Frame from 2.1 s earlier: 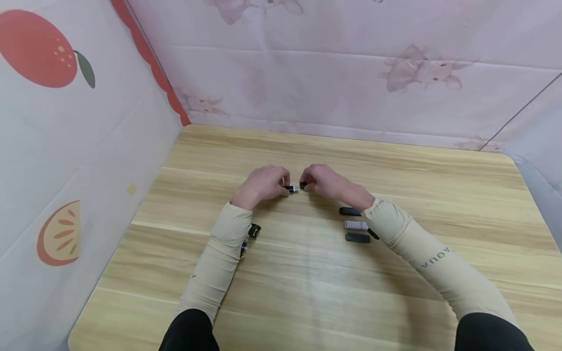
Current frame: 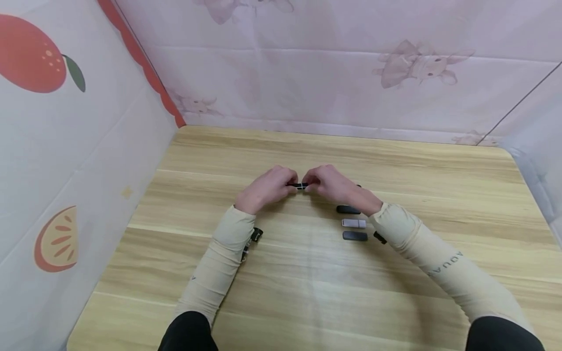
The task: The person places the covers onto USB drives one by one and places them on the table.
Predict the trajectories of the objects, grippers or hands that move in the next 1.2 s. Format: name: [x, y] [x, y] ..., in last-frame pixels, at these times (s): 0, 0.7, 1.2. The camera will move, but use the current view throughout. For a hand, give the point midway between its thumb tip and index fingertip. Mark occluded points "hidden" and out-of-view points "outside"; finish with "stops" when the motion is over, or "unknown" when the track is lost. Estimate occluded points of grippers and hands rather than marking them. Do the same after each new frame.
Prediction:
black USB drive: [297, 185] [312, 183] [326, 181]
small black USB cap: [306, 185] [322, 183] [336, 181]
left hand: [292, 189] [304, 187] [316, 182]
right hand: [300, 186] [318, 185] [331, 182]

